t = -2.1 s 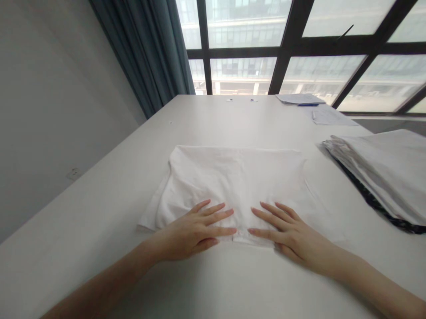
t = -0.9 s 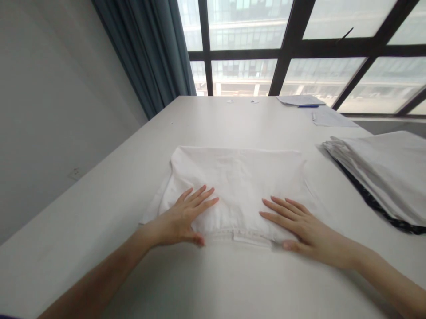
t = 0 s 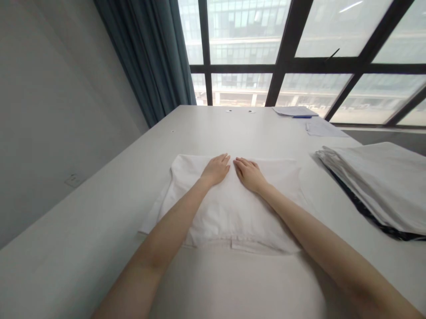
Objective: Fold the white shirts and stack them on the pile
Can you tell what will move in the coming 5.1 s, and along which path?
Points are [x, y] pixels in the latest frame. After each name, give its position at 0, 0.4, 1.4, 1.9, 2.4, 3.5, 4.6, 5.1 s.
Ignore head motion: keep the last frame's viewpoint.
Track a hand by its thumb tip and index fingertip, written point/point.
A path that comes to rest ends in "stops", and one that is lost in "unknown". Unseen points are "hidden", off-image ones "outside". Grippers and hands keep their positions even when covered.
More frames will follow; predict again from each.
white shirt: [235, 200] [235, 200] [236, 202] [237, 201] [236, 201] [236, 205] [243, 203] [255, 201]
left hand: [230, 164]/[230, 156] [228, 169]/[227, 158] [178, 159]/[176, 159] [182, 154]/[183, 154] [181, 162]/[182, 156] [202, 169]/[201, 159] [243, 219]/[250, 203] [221, 209]/[231, 193]
right hand: [238, 168]/[233, 161] [239, 171]/[238, 161] [288, 166]/[286, 155] [294, 161]/[292, 153] [294, 163]/[288, 157] [271, 175]/[271, 165] [293, 176]/[303, 181] unknown

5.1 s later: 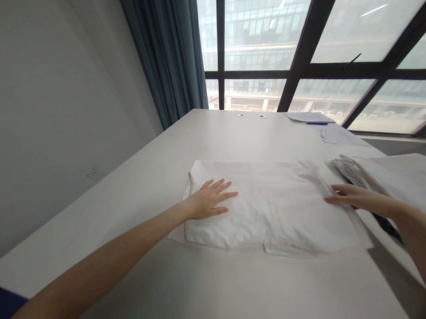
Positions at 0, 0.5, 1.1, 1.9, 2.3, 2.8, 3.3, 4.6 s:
white shirt: [265, 205] [282, 220] [244, 219] [251, 193] [252, 194] [255, 196] stops
left hand: [230, 211]/[239, 196] [246, 197]/[250, 192] [202, 152]/[220, 170] [223, 184]/[219, 190] [220, 185]/[217, 189] [220, 207]/[214, 202] [219, 169]/[217, 168] [227, 181]/[232, 172]

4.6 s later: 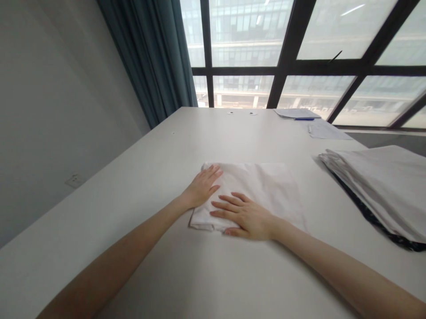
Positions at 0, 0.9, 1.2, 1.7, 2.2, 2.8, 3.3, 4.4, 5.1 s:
left hand: [217, 182]/[222, 172] [215, 218]/[226, 210] [214, 217]/[225, 209] [212, 223]/[229, 223] [213, 220]/[229, 212] [213, 223]/[228, 216] [213, 224]/[229, 217] [210, 223]/[210, 229] [213, 221]/[207, 224]
right hand: [225, 232]/[211, 215] [286, 203]/[282, 205] [298, 188]/[299, 197] [302, 187]/[298, 194] [298, 187]/[299, 183] [290, 188]/[291, 183] [291, 186]/[293, 178] [271, 226]/[269, 229] [266, 232]/[265, 233]

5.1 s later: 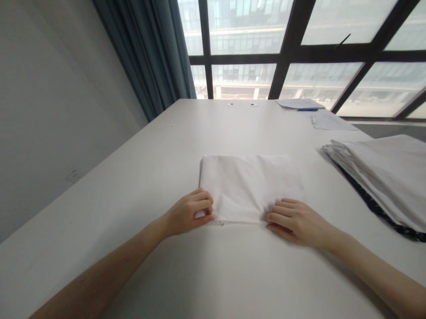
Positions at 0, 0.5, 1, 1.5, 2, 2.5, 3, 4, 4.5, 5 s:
white shirt: [250, 188] [249, 186] [249, 186] [248, 186] [248, 187] [248, 187] [247, 190] [248, 203] [248, 202] [258, 213]
left hand: [214, 215]/[209, 218] [211, 216]/[232, 215] [215, 221]/[227, 216] [212, 217]/[221, 218] [216, 213]/[210, 218] [214, 212]/[233, 211] [244, 225]/[248, 194] [235, 192]/[236, 173] [201, 171]/[211, 163] [210, 178]/[221, 172]
right hand: [269, 225]/[268, 226] [275, 215]/[271, 217] [276, 215]/[272, 218] [267, 212]/[255, 203] [267, 214]/[256, 198] [296, 184]/[288, 184] [275, 204]/[263, 191] [253, 183]/[250, 169] [257, 181]/[259, 166] [246, 196]/[235, 190]

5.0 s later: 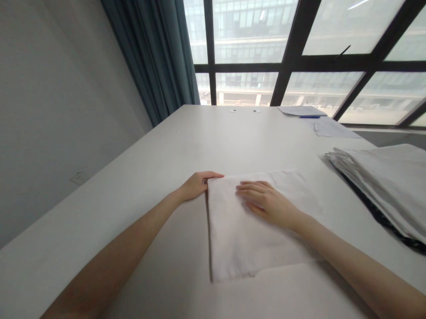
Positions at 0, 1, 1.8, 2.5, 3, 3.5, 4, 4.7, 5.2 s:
white shirt: [261, 220] [262, 220] [263, 221] [262, 220] [263, 219] [257, 225] [258, 225] [264, 230] [263, 232]
left hand: [213, 184]/[224, 177] [229, 191]/[231, 175] [231, 193]/[231, 176] [230, 196]/[228, 177] [230, 193]/[225, 174] [214, 178]/[215, 174] [219, 176]/[214, 168] [236, 187]/[234, 175] [235, 182]/[237, 179]
right hand: [249, 203]/[238, 195] [252, 194]/[241, 191] [242, 196]/[238, 179] [266, 186]/[263, 173] [281, 181]/[282, 170] [286, 189]/[288, 179] [284, 188]/[280, 176] [252, 189]/[247, 182] [253, 190]/[248, 186]

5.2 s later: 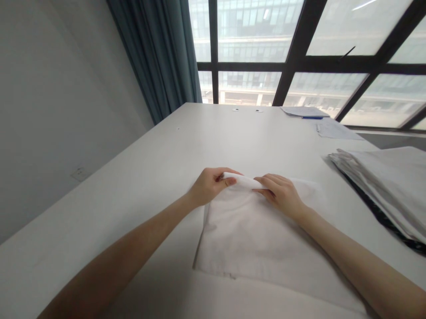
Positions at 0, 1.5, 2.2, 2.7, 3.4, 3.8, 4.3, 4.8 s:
white shirt: [266, 230] [258, 240] [256, 242] [253, 228] [252, 224] [249, 218] stops
left hand: [239, 180]/[240, 177] [231, 187]/[222, 186] [235, 184]/[220, 185] [225, 177]/[207, 181] [214, 173]/[212, 176] [212, 168]/[213, 165] [230, 193]/[236, 178] [232, 193]/[236, 176]
right hand: [256, 189]/[251, 184] [257, 186]/[270, 189] [267, 180]/[279, 186] [274, 176]/[288, 184] [281, 176]/[288, 183] [282, 176]/[283, 179] [252, 197]/[244, 182] [254, 223]/[243, 200]

